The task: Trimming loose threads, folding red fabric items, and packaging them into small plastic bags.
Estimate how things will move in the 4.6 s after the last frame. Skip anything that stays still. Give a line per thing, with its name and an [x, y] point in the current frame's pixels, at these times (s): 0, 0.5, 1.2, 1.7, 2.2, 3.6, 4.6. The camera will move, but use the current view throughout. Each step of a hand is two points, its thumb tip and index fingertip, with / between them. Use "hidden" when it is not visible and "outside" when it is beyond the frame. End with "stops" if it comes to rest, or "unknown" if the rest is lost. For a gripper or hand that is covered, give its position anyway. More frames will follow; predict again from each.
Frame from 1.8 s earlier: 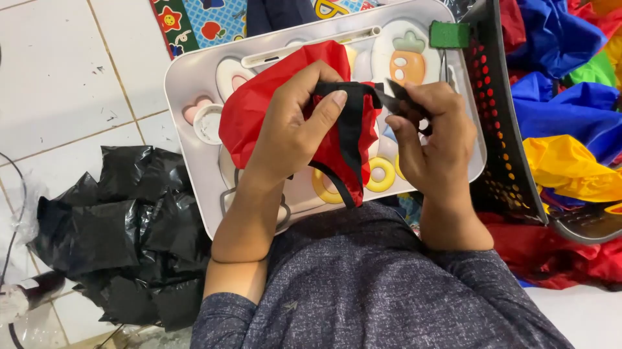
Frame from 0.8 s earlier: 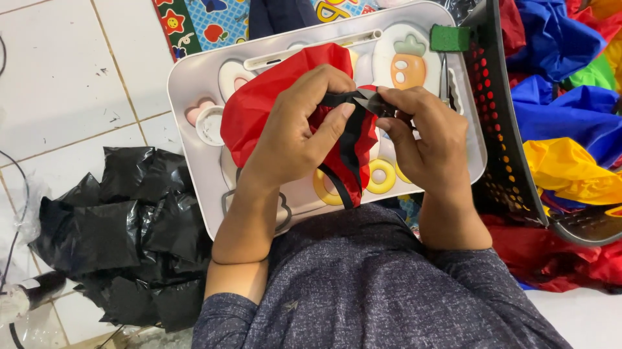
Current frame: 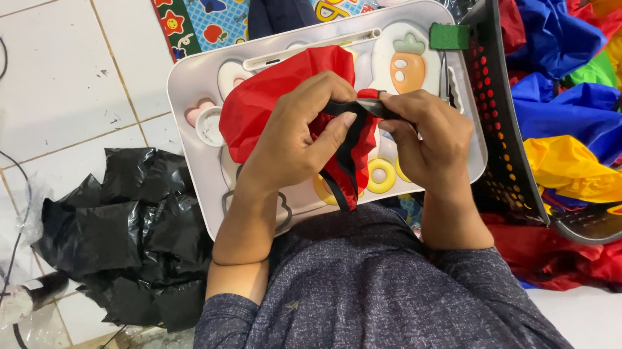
red fabric cover with black elastic trim: [313, 119] [315, 121] [315, 121] [312, 118] [311, 117] [312, 109] [342, 80]
black thread snips: [383, 110] [376, 113] [380, 113] [398, 108] [394, 105] [404, 114] [422, 119]
left hand: [349, 123]/[347, 114] [353, 129]/[351, 120] [352, 125]/[351, 120] [347, 120]/[350, 115] [338, 123]/[349, 111] [354, 122]/[361, 105] [286, 82]/[306, 109]
right hand: [376, 120]/[385, 103] [378, 124]/[387, 103] [376, 121]/[386, 104] [389, 120]/[405, 101] [383, 117]/[400, 97] [369, 114]/[380, 96] [393, 95]/[417, 82]

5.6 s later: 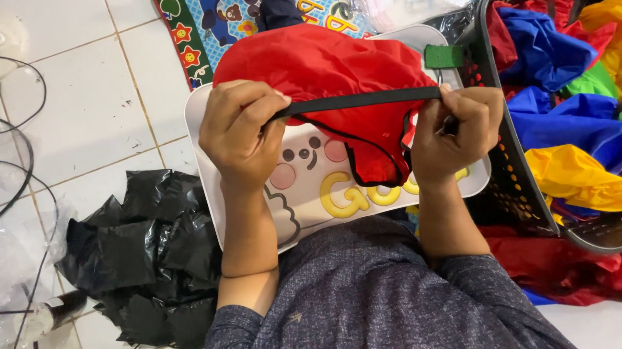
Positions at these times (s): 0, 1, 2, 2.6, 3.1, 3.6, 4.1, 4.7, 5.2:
red fabric cover with black elastic trim: [332, 89] [323, 86] [342, 87] [338, 92] [323, 98] [339, 99] [328, 107] [360, 101] [363, 90]
black thread snips: [448, 124] [387, 125] [418, 122] [372, 126] [453, 110] [467, 98] [449, 119] [433, 142] [477, 128]
left hand: [282, 86]/[294, 103] [325, 119]/[337, 113] [270, 95]/[281, 116] [302, 108]/[305, 116] [214, 94]/[196, 125] [269, 108]/[254, 100] [263, 91]/[253, 84] [302, 96]/[287, 101] [270, 90]/[265, 95]
right hand: [449, 88]/[443, 92] [354, 92]/[383, 67] [416, 87]/[416, 94] [360, 86]/[358, 87] [437, 61]/[439, 82] [445, 68]/[456, 70] [395, 97]/[429, 75] [426, 92]/[436, 110] [480, 85]/[480, 114]

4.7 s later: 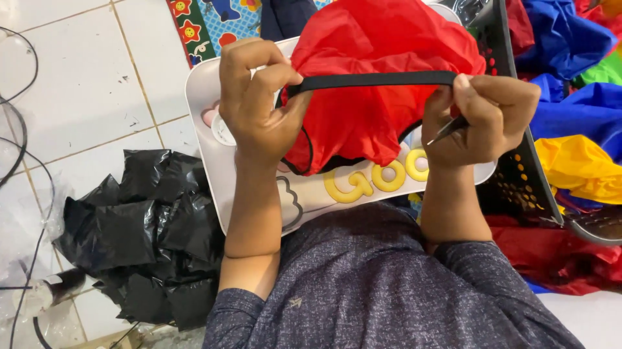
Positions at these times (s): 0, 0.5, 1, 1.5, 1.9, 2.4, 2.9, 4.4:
red fabric cover with black elastic trim: [374, 82] [378, 70] [377, 68] [383, 85] [350, 67] [277, 82] [274, 91] [316, 92]
black thread snips: [449, 129] [496, 114] [547, 93] [563, 64] [549, 66] [498, 98] [467, 112] hidden
left hand: [312, 75]/[297, 80] [278, 68]/[273, 72] [240, 59]/[233, 51] [287, 144]/[284, 71] [190, 53]/[175, 33] [176, 70]/[167, 54] [182, 91]/[170, 33] [187, 83]/[197, 72]
right hand: [446, 74]/[456, 94] [504, 69]/[502, 99] [544, 60]/[541, 78] [540, 44]/[540, 59] [522, 47]/[522, 64] [471, 110]/[486, 89] [460, 129]/[475, 118] [429, 53]/[420, 42]

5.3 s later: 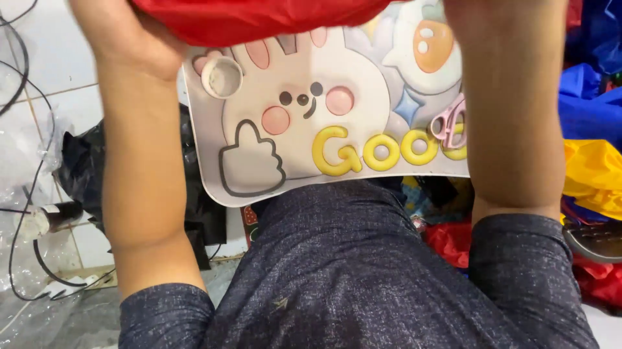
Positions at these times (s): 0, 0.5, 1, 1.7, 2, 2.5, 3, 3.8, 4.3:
red fabric cover with black elastic trim: [267, 14] [324, 96] [335, 63] [331, 95] [325, 95] [325, 93] [331, 90] [314, 86] [329, 82]
left hand: [178, 8]/[194, 3] [250, 102]/[261, 106] [133, 28]/[152, 11] [246, 129]/[248, 132] [241, 132]/[244, 131] [247, 137]/[243, 106] [297, 131]/[286, 90] [247, 44]/[246, 37] [322, 158]/[332, 118]
right hand: outside [393, 115]/[383, 111] [545, 21]/[517, 19] [410, 120]/[412, 110] [404, 124]/[406, 105] [340, 159]/[353, 98] [344, 153]/[360, 92] [350, 150]/[340, 105] [346, 149]/[342, 101]

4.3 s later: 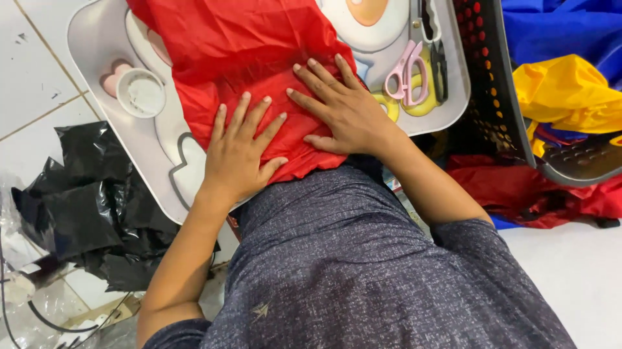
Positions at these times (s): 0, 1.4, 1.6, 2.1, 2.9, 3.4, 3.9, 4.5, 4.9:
red fabric cover with black elastic trim: [262, 78] [237, 93] stops
green scouring pad: hidden hidden [306, 65] [276, 104] [273, 98] [274, 108] [281, 130] [255, 94] [278, 30]
left hand: [287, 157]/[283, 112] [306, 182]/[308, 142] [306, 183]/[307, 143] [306, 180]/[306, 149] [271, 160]/[260, 121] [253, 134]/[244, 111] [264, 141]/[254, 113] [272, 153]/[263, 129] [271, 156]/[257, 120]

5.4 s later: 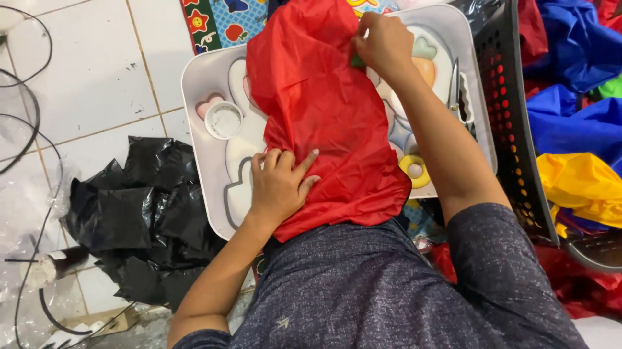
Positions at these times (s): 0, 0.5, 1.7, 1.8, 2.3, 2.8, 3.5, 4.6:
red fabric cover with black elastic trim: [326, 118] [326, 118] [326, 118] [326, 118] [332, 121] [332, 123] [332, 129] [332, 129]
green scouring pad: [359, 59] [331, 88] [344, 112] [345, 113] [322, 129] [315, 104] [312, 131] [332, 106]
left hand: [318, 174]/[313, 151] [320, 178]/[314, 154] [299, 158]/[284, 131] [303, 157]/[286, 137] [311, 186]/[328, 160] [313, 190]/[331, 168] [318, 164]/[308, 129] [319, 141]/[314, 106]
right hand: [361, 41]/[367, 35] [345, 94]/[334, 66] [347, 114]/[352, 104] [348, 115]/[354, 109] [334, 128]/[338, 130] [330, 102]/[328, 101] [324, 118]/[329, 122] [342, 110]/[342, 101]

